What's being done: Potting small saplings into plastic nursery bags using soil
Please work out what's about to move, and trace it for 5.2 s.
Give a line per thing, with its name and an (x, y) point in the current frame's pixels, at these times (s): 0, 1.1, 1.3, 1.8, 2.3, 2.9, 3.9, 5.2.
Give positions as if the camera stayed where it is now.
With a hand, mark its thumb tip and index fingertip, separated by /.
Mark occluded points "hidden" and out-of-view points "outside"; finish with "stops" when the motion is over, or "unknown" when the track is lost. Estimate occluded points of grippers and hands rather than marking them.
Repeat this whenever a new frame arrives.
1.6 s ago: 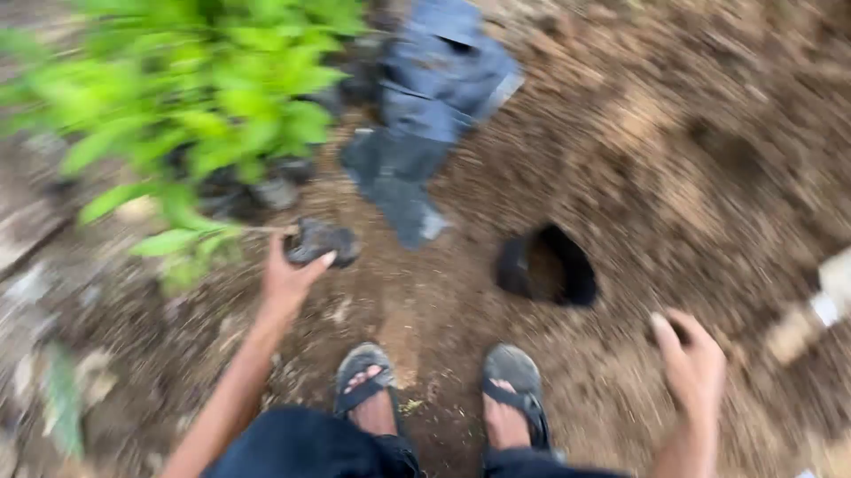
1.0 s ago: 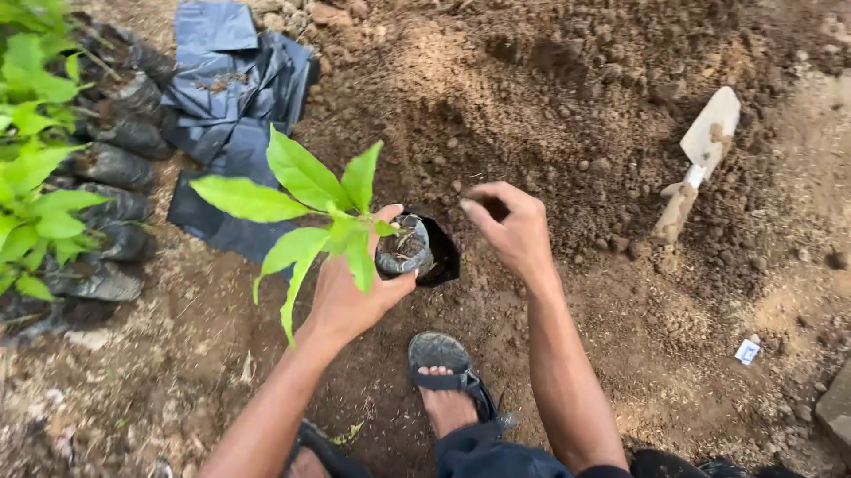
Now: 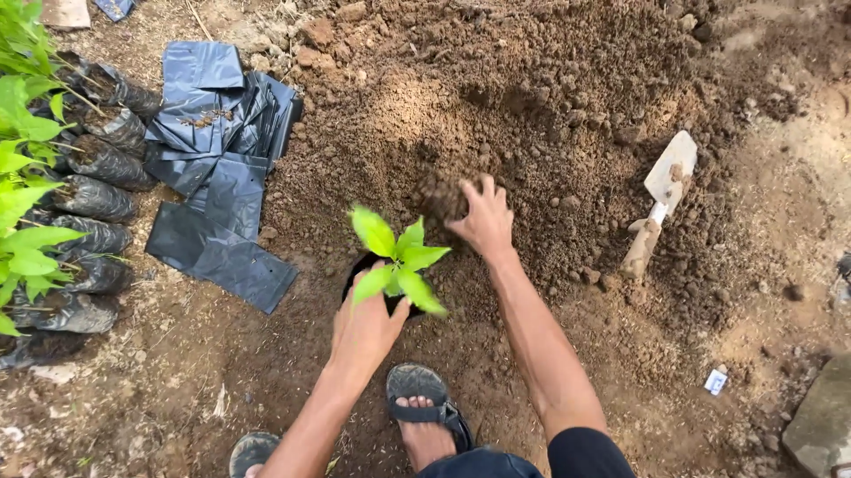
green leafy sapling: (396, 263) (374, 257) (393, 260) (371, 283) (364, 283) (384, 266) (378, 272) (360, 268)
open black nursery bag: (380, 285) (397, 278) (396, 280) (397, 281) (392, 281) (399, 282) (412, 280) (392, 278)
left hand: (409, 303)/(379, 262) (378, 274)/(359, 240) (387, 271)/(360, 246) (387, 280)/(355, 255) (371, 285)/(361, 263) (372, 301)/(373, 293) (411, 321)/(409, 309) (370, 295)/(338, 247)
right hand: (447, 218)/(464, 182) (413, 217)/(412, 223) (423, 212)/(420, 220) (408, 213)/(408, 213) (390, 240)/(383, 221) (451, 261)/(440, 246) (492, 180)/(479, 190) (505, 271)/(497, 263)

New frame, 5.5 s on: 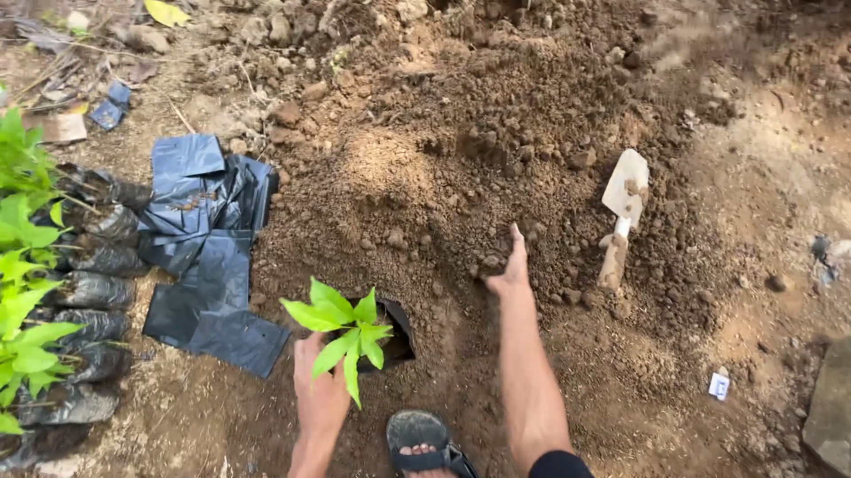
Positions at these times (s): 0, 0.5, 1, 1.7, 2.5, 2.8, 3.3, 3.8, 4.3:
green leafy sapling: (350, 327) (342, 303) (329, 343) (346, 314) (346, 328) (349, 320) (366, 317) stops
open black nursery bag: (380, 333) (363, 326) (357, 340) (371, 326) (374, 337) (377, 331) (392, 331) stops
left hand: (344, 351)/(333, 342) (359, 322)/(341, 312) (344, 344)/(335, 332) (348, 356)/(332, 346) (339, 341)/(312, 322) (322, 322)/(317, 321) (312, 374)/(314, 370) (400, 389)/(401, 388) (411, 430)/(431, 386)
right hand: (503, 223)/(488, 233) (462, 221)/(441, 222) (381, 262)/(359, 270) (435, 261)/(422, 254) (401, 316)/(408, 306) (442, 295)/(441, 296) (417, 385)/(411, 379) (500, 358)/(501, 354) (463, 367)/(462, 360)

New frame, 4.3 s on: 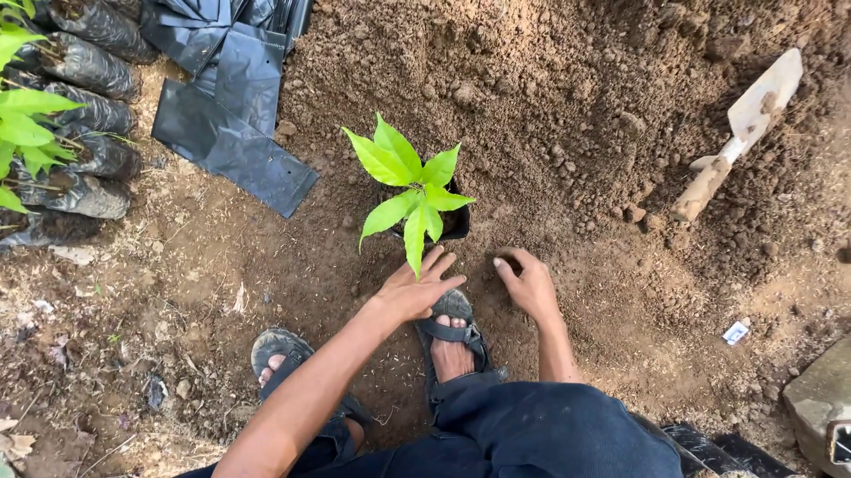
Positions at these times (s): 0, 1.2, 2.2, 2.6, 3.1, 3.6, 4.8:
green leafy sapling: (415, 189) (415, 189) (389, 180) (359, 208) (395, 185) (399, 176) (446, 167)
open black nursery bag: (437, 210) (437, 210) (412, 204) (400, 191) (406, 201) (414, 202) (409, 193)
left hand: (425, 308)/(455, 273) (434, 313)/(449, 276) (394, 208)/(387, 179) (386, 213)/(378, 204) (385, 217)/(371, 211) (373, 212)/(371, 214) (470, 205)/(438, 163)
right hand: (497, 265)/(496, 256) (460, 308)/(467, 281) (511, 96)/(473, 103) (456, 101)/(432, 116) (453, 174)/(458, 142) (446, 209)/(469, 215) (544, 193)/(534, 188)

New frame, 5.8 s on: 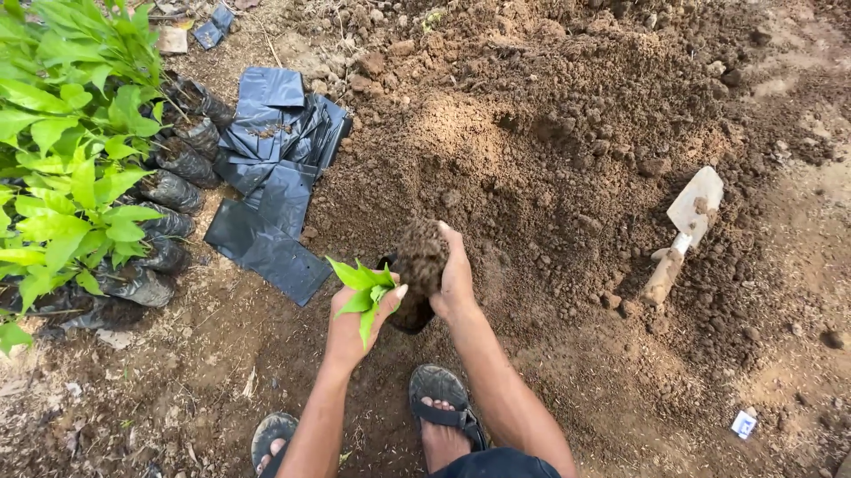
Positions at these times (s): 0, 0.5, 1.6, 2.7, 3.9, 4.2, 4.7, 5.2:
green leafy sapling: (371, 291) (415, 277) (414, 286) (413, 273) (394, 288) (368, 287) (391, 280) (399, 278)
left hand: (397, 293)/(394, 280) (389, 270)/(388, 237) (387, 281)/(379, 265) (372, 296)/(376, 307) (409, 303)/(391, 290) (387, 289)/(378, 277) (379, 302)/(367, 279) (380, 267)/(368, 238)
right hand: (442, 220)/(423, 220) (437, 241)/(438, 239) (447, 302)/(442, 285) (436, 289)/(466, 311) (458, 211)/(445, 214) (453, 214)/(432, 213) (401, 247)/(401, 234) (429, 302)/(431, 277)

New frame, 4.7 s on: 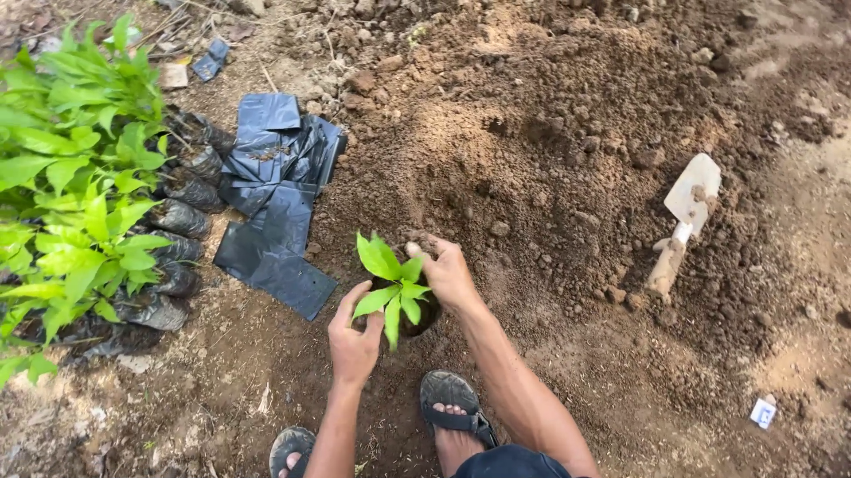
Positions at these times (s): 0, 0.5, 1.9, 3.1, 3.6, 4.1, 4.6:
green leafy sapling: (396, 285) (405, 284) (407, 279) (407, 279) (407, 279) (407, 279) (429, 288)
open black nursery bag: (406, 300) (408, 296) (405, 303) (410, 289) (403, 296) (414, 301) (425, 313)
left hand: (386, 308)/(374, 286) (387, 274)/(375, 246) (385, 288)/(366, 278) (375, 275)/(369, 275) (369, 269)/(371, 270) (377, 273)/(382, 278) (418, 280)/(414, 257)
right hand: (407, 254)/(406, 241) (435, 307)/(437, 283) (415, 254)/(405, 234) (356, 250)/(353, 235) (352, 252)/(345, 240) (432, 257)/(414, 239) (440, 253)/(439, 222)

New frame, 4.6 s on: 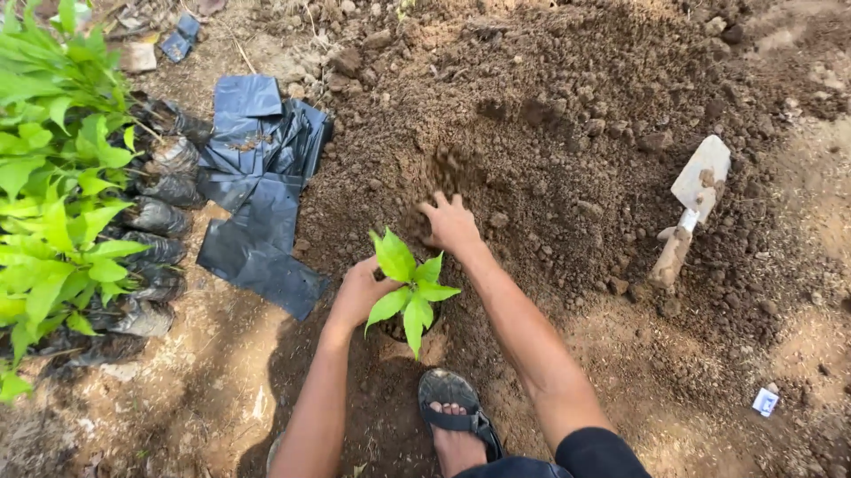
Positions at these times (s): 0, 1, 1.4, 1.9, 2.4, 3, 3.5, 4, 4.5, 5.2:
green leafy sapling: (411, 287) (341, 295) (366, 315) (387, 317) (388, 339) (363, 342) (363, 328) (363, 328) (362, 265) (370, 276)
open black nursery bag: (410, 311) (377, 300) (391, 312) (380, 296) (386, 291) (396, 302) (396, 302) (401, 286) (388, 285) (376, 313)
left hand: (400, 277)/(395, 253) (381, 295)/(383, 277) (393, 319)/(383, 290) (355, 333)/(361, 328) (380, 307)/(400, 294) (395, 353)/(364, 323) (396, 276)/(382, 241) (392, 262)/(390, 258) (342, 270)/(355, 261) (318, 314)/(338, 287)
right hand: (424, 242)/(421, 210) (415, 284)/(391, 273) (410, 298)/(403, 283) (414, 305)/(397, 296) (410, 306)/(404, 289) (429, 238)/(420, 241) (437, 191)/(420, 193) (422, 251)/(415, 233) (429, 266)/(428, 263) (434, 278)/(406, 273)

